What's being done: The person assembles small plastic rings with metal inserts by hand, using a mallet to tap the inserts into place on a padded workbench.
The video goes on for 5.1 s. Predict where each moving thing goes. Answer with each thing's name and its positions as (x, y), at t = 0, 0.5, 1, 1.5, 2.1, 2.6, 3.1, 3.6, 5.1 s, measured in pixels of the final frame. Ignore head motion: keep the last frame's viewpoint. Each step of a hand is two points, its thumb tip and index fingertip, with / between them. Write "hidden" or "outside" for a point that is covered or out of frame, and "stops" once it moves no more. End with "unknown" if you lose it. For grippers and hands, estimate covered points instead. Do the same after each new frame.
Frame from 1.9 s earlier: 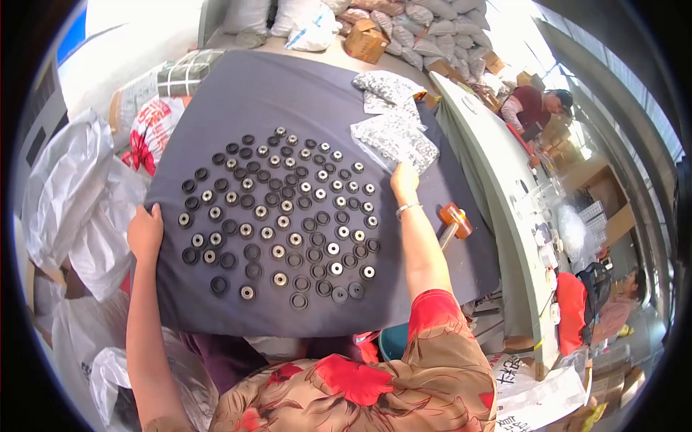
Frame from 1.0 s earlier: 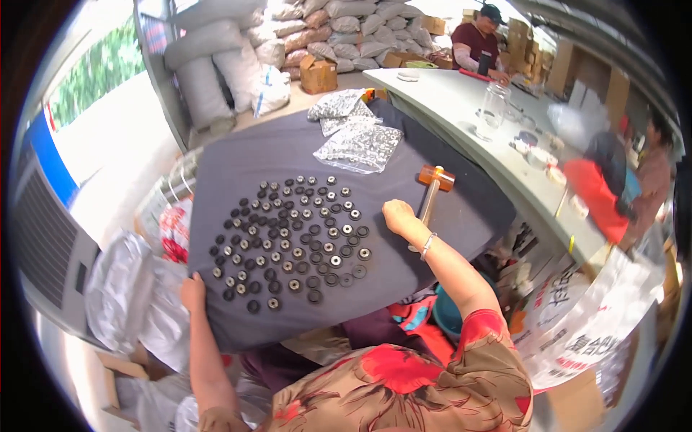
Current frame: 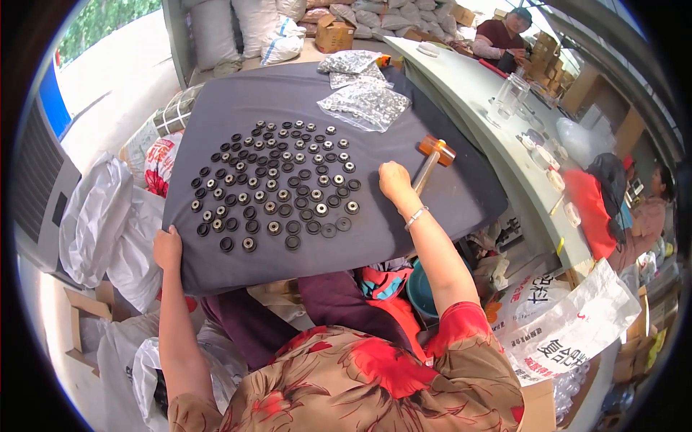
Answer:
right hand: (386, 176)/(384, 176) (389, 176)/(389, 176) (365, 207)/(360, 198) (339, 235)/(333, 227) (348, 136)/(346, 135) (357, 124)/(358, 124) (364, 116)/(365, 116) (353, 140)/(357, 138) (425, 171)/(437, 172)

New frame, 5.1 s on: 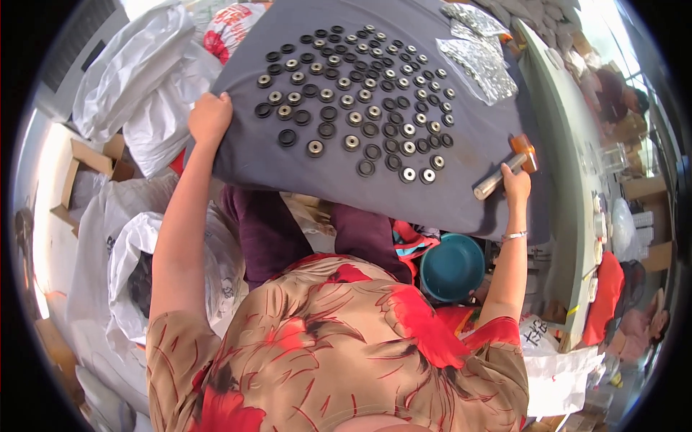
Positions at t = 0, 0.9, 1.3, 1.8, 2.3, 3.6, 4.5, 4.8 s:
orange-headed mallet with wooden handle: (511, 166) (299, 86) (291, 81) (288, 71) (278, 74) (318, 73) (305, 111) (308, 108)
right hand: (505, 166)/(514, 172) (354, 130)/(330, 84) (337, 120)/(314, 76) (330, 108)/(310, 67) (314, 100)/(296, 65) (350, 105)/(338, 67) (353, 144)/(334, 100) (355, 145)/(333, 103)

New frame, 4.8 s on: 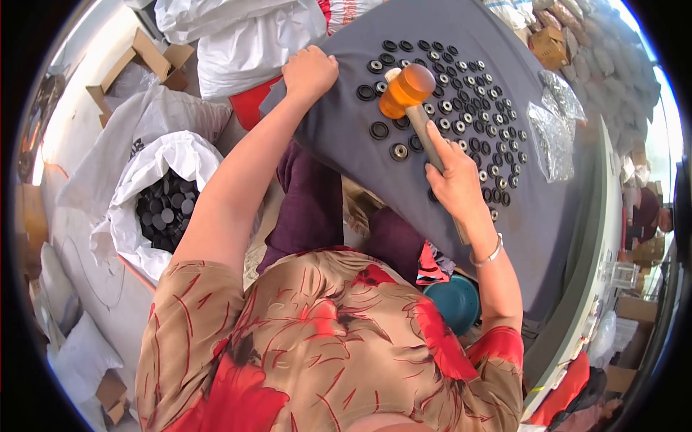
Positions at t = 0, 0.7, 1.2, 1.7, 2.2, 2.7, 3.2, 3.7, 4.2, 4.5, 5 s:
orange-headed mallet with wooden handle: (418, 120) (426, 175) (466, 186) (464, 169) (476, 137) (471, 141) (471, 140) (470, 140) (468, 139) (479, 149) (466, 125)
right hand: (433, 169)/(433, 123) (437, 226)/(441, 183) (463, 233)/(475, 193) (467, 214)/(477, 172) (472, 186)/(485, 144) (475, 186)/(482, 144) (474, 187)/(480, 144) (473, 178)/(479, 143) (472, 177)/(478, 135) (476, 182)/(483, 144) (463, 165)/(473, 125)

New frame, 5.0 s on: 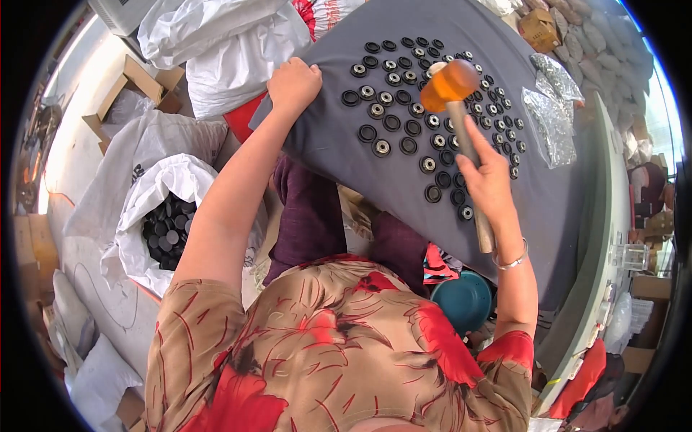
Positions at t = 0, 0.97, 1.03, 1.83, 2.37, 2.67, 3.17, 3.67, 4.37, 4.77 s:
orange-headed mallet with wooden handle: (458, 118) (469, 106) (464, 107) (435, 86) (455, 82) (452, 79) (458, 52) (472, 64) (479, 80) (497, 79)
right hand: (458, 159)/(465, 118) (466, 142)/(475, 105) (459, 140)/(466, 103) (443, 104)/(445, 70) (454, 108)/(461, 80) (451, 101)/(457, 74) (456, 69)/(463, 45) (466, 80)/(473, 59) (474, 97)/(483, 72) (488, 102)/(497, 79)

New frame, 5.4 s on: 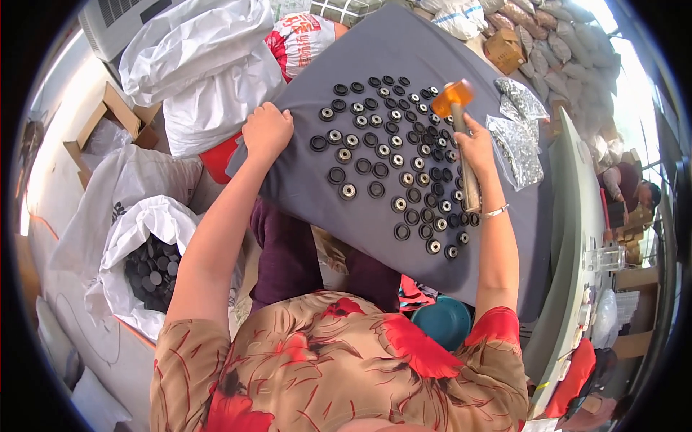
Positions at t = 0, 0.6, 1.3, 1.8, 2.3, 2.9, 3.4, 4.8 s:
orange-headed mallet with wooden handle: (458, 121) (473, 104) (456, 96) (465, 129) (478, 125) (478, 130) (489, 138) (465, 164)
right hand: (455, 135)/(463, 113) (466, 115)/(476, 97) (450, 106)/(458, 88) (461, 142)/(469, 121) (473, 137)/(481, 118) (474, 138)/(481, 120) (483, 148)/(492, 130) (463, 188)/(470, 159)

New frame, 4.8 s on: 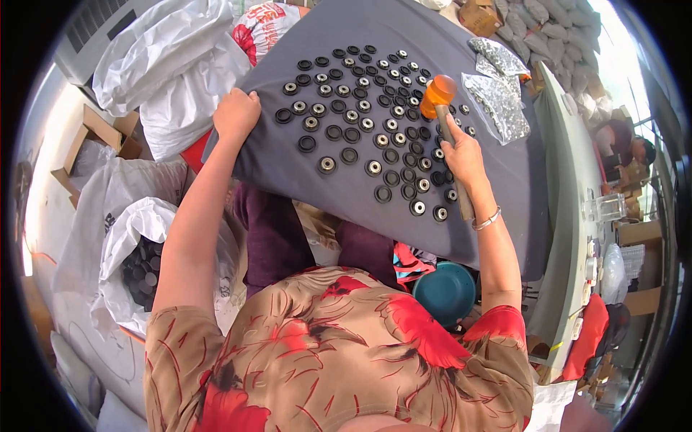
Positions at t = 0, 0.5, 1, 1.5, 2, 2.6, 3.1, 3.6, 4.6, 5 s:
orange-headed mallet with wooden handle: (444, 121) (453, 121) (452, 123) (444, 108) (426, 121) (443, 122) (443, 128) (445, 144) (456, 177) (455, 199)
right hand: (445, 146)/(449, 116) (453, 144)/(460, 116) (452, 144)/(457, 116) (444, 126)/(448, 97) (432, 141)/(435, 107) (440, 153)/(448, 121) (442, 161)/(450, 124) (443, 175)/(451, 140) (456, 210)/(465, 176) (454, 234)/(464, 198)

